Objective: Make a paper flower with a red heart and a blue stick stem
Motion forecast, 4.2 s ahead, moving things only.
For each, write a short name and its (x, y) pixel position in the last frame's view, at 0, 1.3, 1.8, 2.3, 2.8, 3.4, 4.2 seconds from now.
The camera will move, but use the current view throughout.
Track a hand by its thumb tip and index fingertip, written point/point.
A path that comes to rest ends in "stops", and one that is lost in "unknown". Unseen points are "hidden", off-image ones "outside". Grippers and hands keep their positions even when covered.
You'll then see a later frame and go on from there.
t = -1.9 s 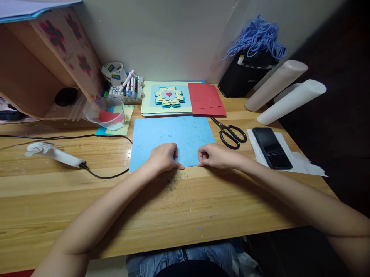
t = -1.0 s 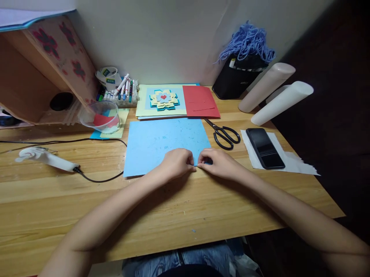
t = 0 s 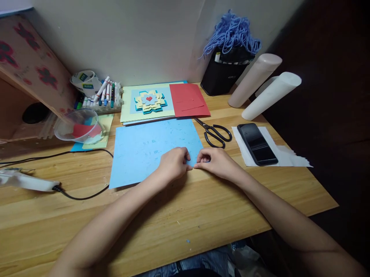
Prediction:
left hand: (191, 168)/(188, 162) (192, 168)/(188, 162) (189, 171)/(187, 164) (171, 182)/(167, 173) (159, 182)/(156, 181) (157, 179)/(154, 180) (143, 186)/(143, 187)
right hand: (194, 165)/(199, 165) (208, 161)/(211, 157) (208, 161)/(208, 159) (191, 168)/(192, 170) (163, 179)/(166, 179) (163, 178)/(167, 172) (161, 179)/(162, 177)

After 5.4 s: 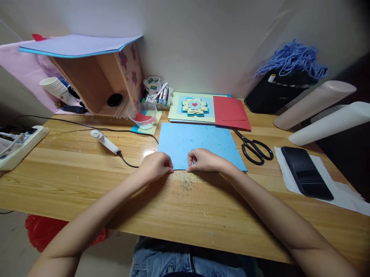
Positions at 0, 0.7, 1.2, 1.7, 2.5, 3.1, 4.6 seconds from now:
left hand: (174, 170)/(171, 170) (173, 166)/(163, 162) (165, 170)/(160, 167) (164, 169)/(157, 164) (155, 165)/(155, 166) (167, 167)/(167, 169) (183, 166)/(183, 169)
right hand: (186, 172)/(192, 168) (181, 169)/(188, 166) (180, 169)/(186, 168) (175, 168)/(180, 167) (176, 168)/(181, 167) (193, 170)/(189, 172) (193, 167)/(192, 170)

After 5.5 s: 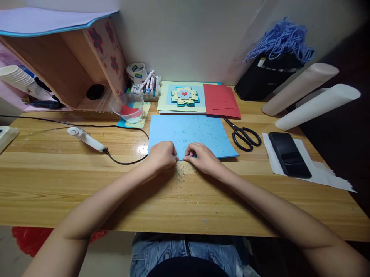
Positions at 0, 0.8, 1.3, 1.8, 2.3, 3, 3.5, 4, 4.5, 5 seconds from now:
left hand: (177, 159)/(174, 157) (180, 160)/(184, 163) (190, 159)/(188, 160) (190, 159)/(184, 156) (190, 159)/(192, 159) (200, 159)/(199, 161) (201, 160)/(194, 155) (202, 159)/(205, 160) (211, 156)/(209, 159) (213, 159)/(206, 150)
right hand: (184, 158)/(187, 157) (199, 162)/(196, 163) (197, 159)/(195, 161) (196, 158)/(203, 156) (210, 160)/(208, 162) (209, 158)/(208, 161) (206, 160)/(212, 152) (221, 160)/(219, 161) (220, 158)/(218, 160) (215, 156)/(220, 156)

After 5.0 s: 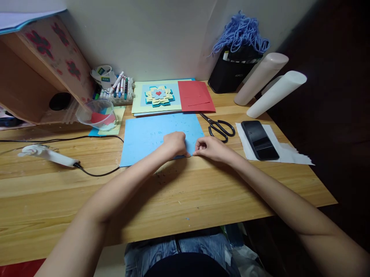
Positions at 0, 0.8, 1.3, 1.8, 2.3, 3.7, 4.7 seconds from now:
left hand: (190, 157)/(184, 149) (196, 154)/(196, 156) (194, 153)/(195, 156) (197, 155)/(191, 152) (187, 157)/(187, 157) (154, 164)/(155, 166) (149, 170)/(151, 169)
right hand: (193, 154)/(197, 153) (206, 155)/(203, 157) (205, 153)/(203, 156) (206, 152)/(211, 151) (208, 153)/(216, 152) (166, 163)/(164, 165) (167, 164)/(165, 166)

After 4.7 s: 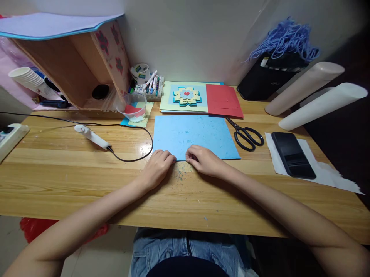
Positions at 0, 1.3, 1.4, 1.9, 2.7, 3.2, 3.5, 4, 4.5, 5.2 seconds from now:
left hand: (172, 162)/(174, 162) (157, 165)/(159, 165) (160, 165)/(162, 164) (162, 160)/(163, 162) (165, 159)/(158, 159) (161, 159)/(157, 157) (154, 158)/(155, 159) (157, 161)/(167, 161) (161, 168)/(169, 161) (163, 168)/(167, 162)
right hand: (190, 159)/(189, 162) (184, 161)/(182, 164) (182, 161)/(181, 165) (181, 160)/(180, 163) (180, 160)/(184, 158) (180, 160)/(185, 157) (179, 160)/(186, 157) (181, 158)/(177, 161) (179, 161)/(173, 161) (192, 164)/(185, 162)

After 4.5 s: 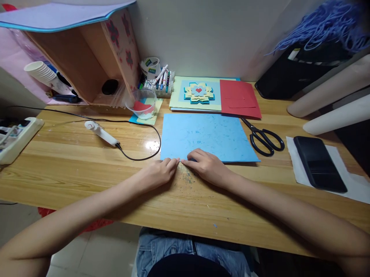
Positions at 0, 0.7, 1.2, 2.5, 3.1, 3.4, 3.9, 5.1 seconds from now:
left hand: (170, 169)/(178, 161) (171, 169)/(176, 162) (170, 170)/(174, 164) (212, 161)/(211, 161) (214, 160)/(211, 153) (228, 161)/(225, 162) (233, 161)/(232, 163) (231, 160)/(226, 157)
right hand: (189, 163)/(182, 162) (202, 166)/(194, 163) (212, 164)/(205, 161) (220, 159)/(220, 163) (229, 159)/(232, 161) (232, 160)/(233, 162) (243, 161)/(238, 164) (245, 159)/(260, 160)

